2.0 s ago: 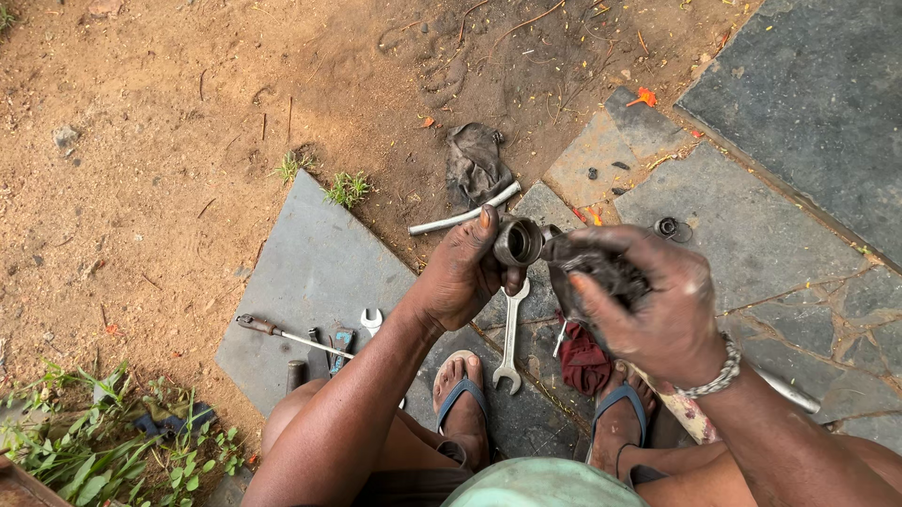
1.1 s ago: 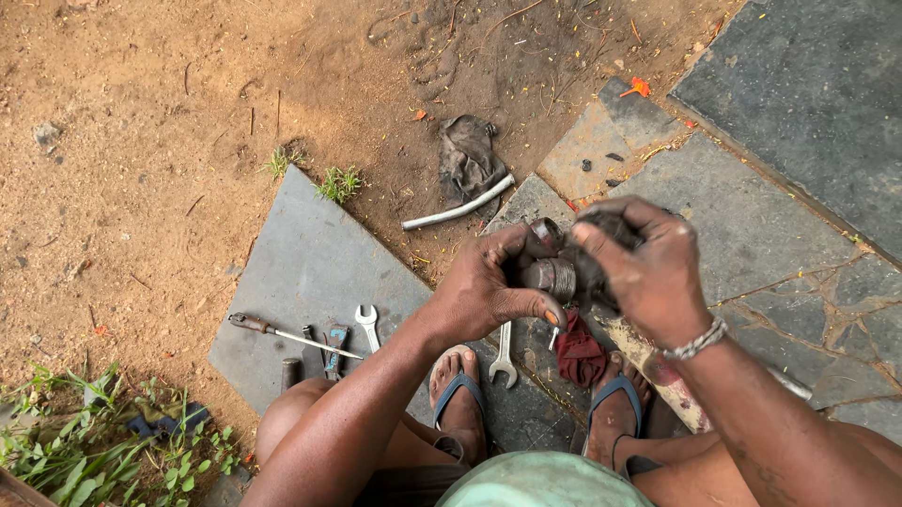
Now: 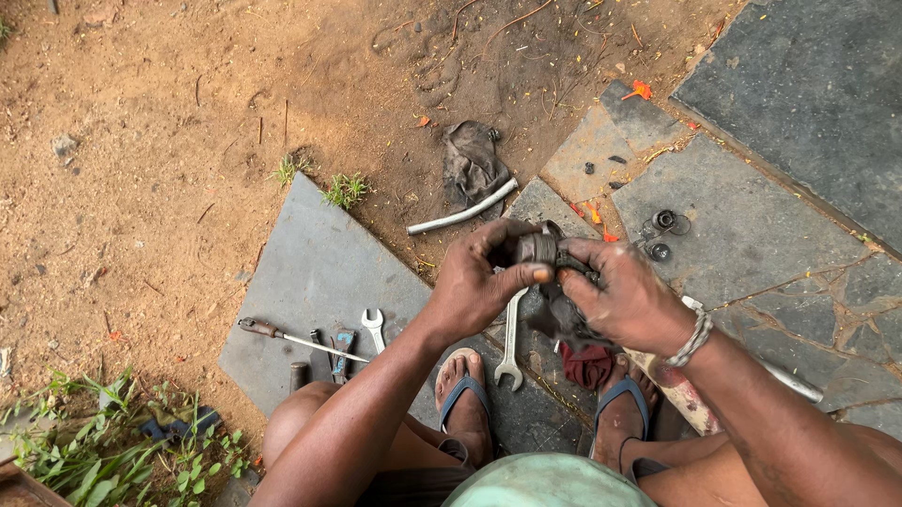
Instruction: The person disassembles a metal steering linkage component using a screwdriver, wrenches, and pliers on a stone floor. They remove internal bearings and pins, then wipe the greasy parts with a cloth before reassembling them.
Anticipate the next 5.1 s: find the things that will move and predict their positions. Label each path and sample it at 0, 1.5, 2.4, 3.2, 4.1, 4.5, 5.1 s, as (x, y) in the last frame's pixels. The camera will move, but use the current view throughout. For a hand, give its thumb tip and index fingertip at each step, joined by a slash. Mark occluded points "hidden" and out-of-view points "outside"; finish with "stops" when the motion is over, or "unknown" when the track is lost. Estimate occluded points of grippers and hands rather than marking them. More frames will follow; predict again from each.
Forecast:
round threaded metal cap: (537, 252) (528, 222) (548, 250) (533, 266) (534, 250) (520, 255) (533, 271)
greasy dark rag: (561, 310) (588, 296) (609, 277) (574, 292) (611, 297) (632, 267) (594, 284)
left hand: (547, 272)/(538, 237) (528, 260)/(528, 205) (535, 275)/(545, 223) (528, 261)/(547, 253) (546, 284)/(554, 243) (489, 231)/(539, 228) (518, 234)/(540, 264)
right hand: (569, 283)/(560, 266) (607, 254)/(573, 250) (617, 251)/(606, 232) (557, 286)/(552, 262) (625, 256)/(593, 255) (664, 228)/(628, 221) (556, 284)/(561, 265)

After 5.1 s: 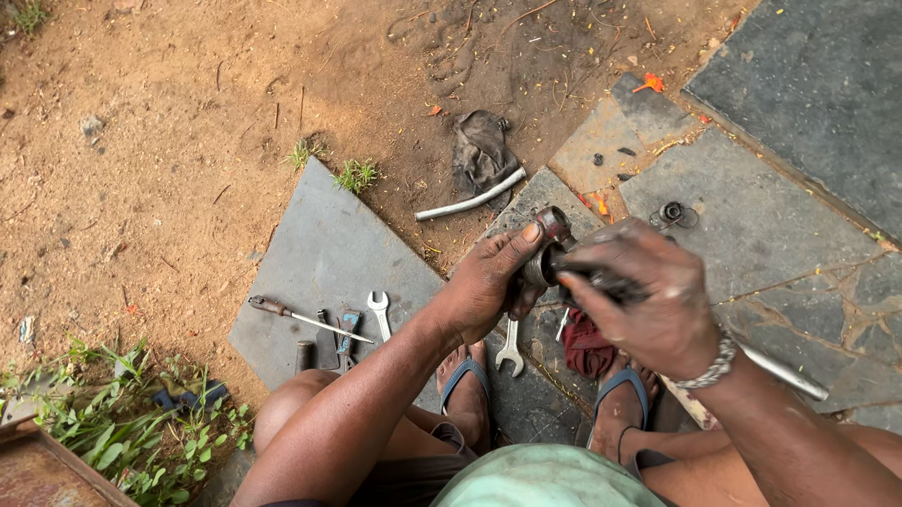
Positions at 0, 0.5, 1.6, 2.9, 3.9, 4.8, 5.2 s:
round threaded metal cap: (544, 265) (548, 270) (513, 222) (468, 296) (457, 296) stops
greasy dark rag: (606, 282) (575, 271) (628, 174) (726, 185) (599, 178) (510, 259) (517, 257)
left hand: (531, 228)/(552, 260) (552, 241)/(550, 276) (536, 275)/(528, 215) (477, 299)/(463, 273) (595, 172)/(605, 166) (509, 247)/(496, 234) (520, 236)/(518, 237)
right hand: (567, 280)/(573, 261) (573, 311)/(558, 279) (669, 110)/(625, 117) (792, 190)/(770, 185) (711, 140)/(693, 118) (587, 225)/(584, 202) (565, 228)/(555, 201)

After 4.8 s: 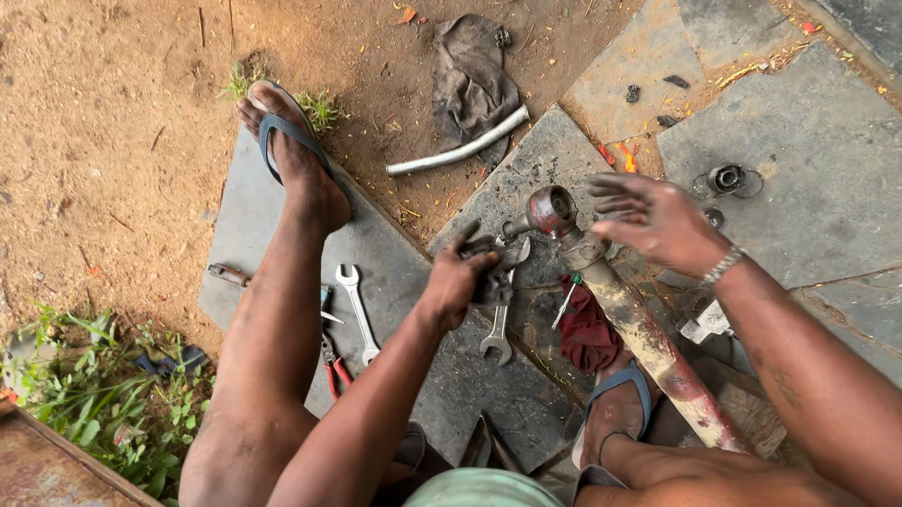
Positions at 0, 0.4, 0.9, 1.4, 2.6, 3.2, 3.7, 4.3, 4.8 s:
greasy dark rag: (493, 268) (501, 267) (509, 260) (534, 256) (517, 242) (522, 253) (512, 258) (501, 264) (489, 233)
metal ball stud pin: (521, 225) (540, 218) (565, 208) (569, 208) (544, 202) hidden hidden hidden hidden
small dark bearing cup: (560, 204) (555, 207) (580, 196) (598, 195) (676, 175) (682, 156) stops
left hand: (490, 256)/(476, 227) (505, 243)/(506, 233) (515, 230)/(517, 226) (521, 212)/(533, 243) (528, 239)/(499, 232) (501, 219)/(517, 240) (523, 264)/(490, 217) (506, 216)/(502, 257) (507, 220)/(500, 244)
right hand: (599, 232)/(599, 188) (566, 237)/(554, 189) (582, 219)/(574, 187) (597, 219)/(592, 193) (647, 170)/(645, 166) (543, 188)/(542, 192) (549, 182)/(546, 200) (542, 183)/(540, 192) (544, 186)/(546, 198)

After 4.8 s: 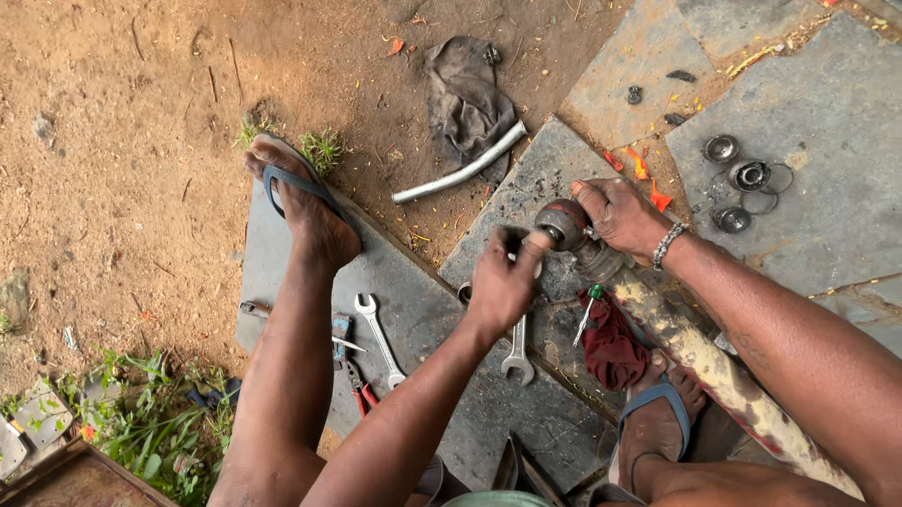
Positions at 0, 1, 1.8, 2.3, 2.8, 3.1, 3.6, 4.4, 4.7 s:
greasy dark rag: (513, 246) (524, 267) (536, 279) (536, 279) (515, 275) (510, 275) (536, 332) outside outside
red and cream steering linkage rod: (682, 342) (722, 368) stops
metal ball stud pin: hidden (658, 200) (827, 179) stops
left hand: (533, 231)/(528, 253) (555, 264)/(532, 280) (794, 263)/(734, 250) (753, 236)/(739, 215) (514, 302)/(490, 262) (507, 297)/(496, 282) (526, 339)/(506, 328) outside (390, 435)/(340, 383)
right hand: (574, 188)/(578, 198) (671, 174)/(664, 201) (855, 188)/(849, 186) outside/(863, 175) outside/(835, 167) outside/(806, 159) outside/(852, 205) outside (624, 401)/(684, 421)

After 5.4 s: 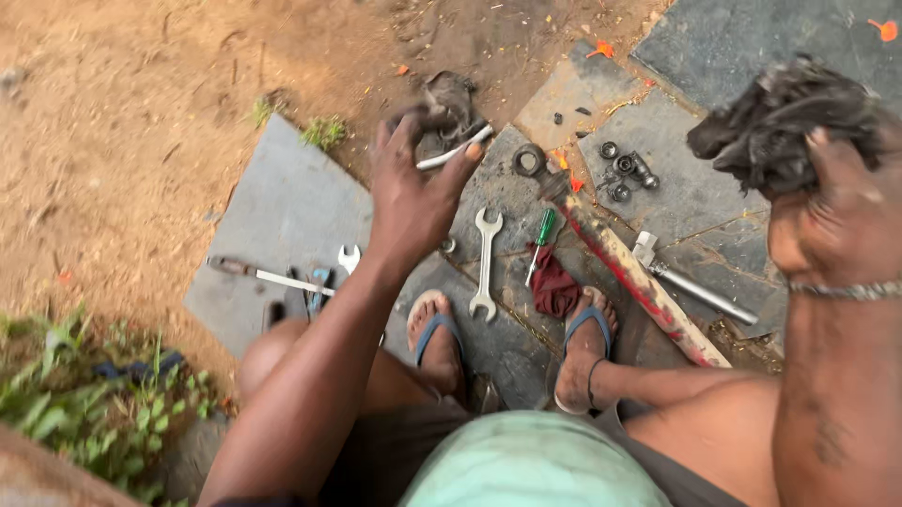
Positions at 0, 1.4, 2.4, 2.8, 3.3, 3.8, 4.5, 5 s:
greasy dark rag: (782, 127) (587, 179) (476, 131) (541, 171) (540, 177) (554, 182) (609, 205) (520, 156)
left hand: (475, 154)/(449, 130) (591, 247)/(583, 191) (486, 165)/(485, 136) (527, 202)/(544, 169) (528, 203)/(544, 167) (541, 214)/(555, 184) (612, 242)/(616, 223) (498, 169)/(515, 158)
right hand: (811, 136)/(812, 92) (689, 117)/(565, 124) (666, 135)/(541, 149) (674, 145)/(564, 138) (617, 177)/(567, 123) (678, 139)/(581, 116) (682, 162)/(614, 135) (570, 193)/(537, 188)

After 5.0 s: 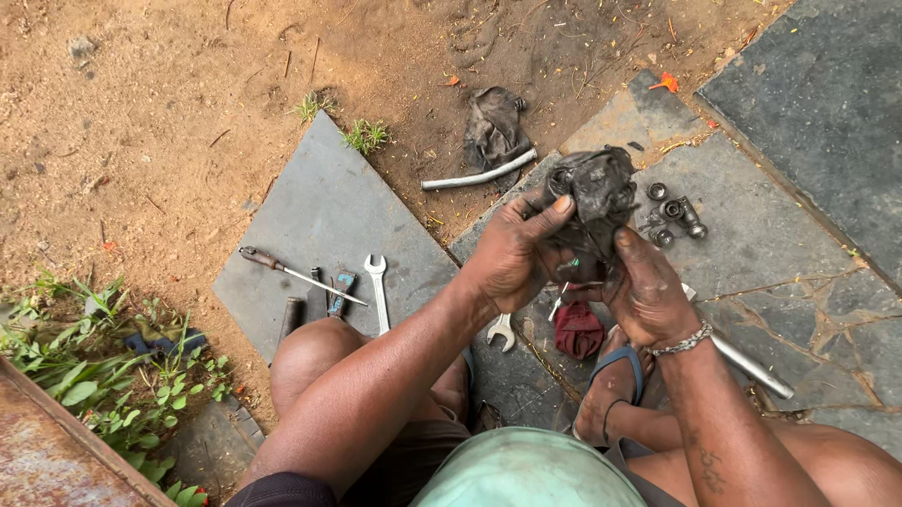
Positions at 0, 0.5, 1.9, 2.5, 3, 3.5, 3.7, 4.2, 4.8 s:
greasy dark rag: (592, 197) (605, 230) (577, 219) (543, 188) (544, 210) (596, 197) (611, 258) (582, 279) (660, 132)
long brown-handled screwdriver: (293, 273) (293, 273) (293, 273) (293, 273) (293, 273) (293, 273) (293, 273) (293, 273) (526, 115)
left hand: (562, 203)/(578, 195) (597, 301)/(599, 245) (587, 220)/(564, 228) (549, 172)/(518, 174) (544, 223)/(527, 201) (130, 156)/(130, 142) (211, 218)/(215, 221) (293, 265)/(287, 269) (487, 169)/(498, 127)
right hand: (628, 239)/(589, 225) (610, 242)/(611, 217) (560, 246)/(565, 221) (573, 236)/(583, 211) (564, 222)/(555, 200) (616, 212)/(605, 203) (632, 261)/(621, 257) (604, 278)/(606, 249) (675, 129)/(674, 103)

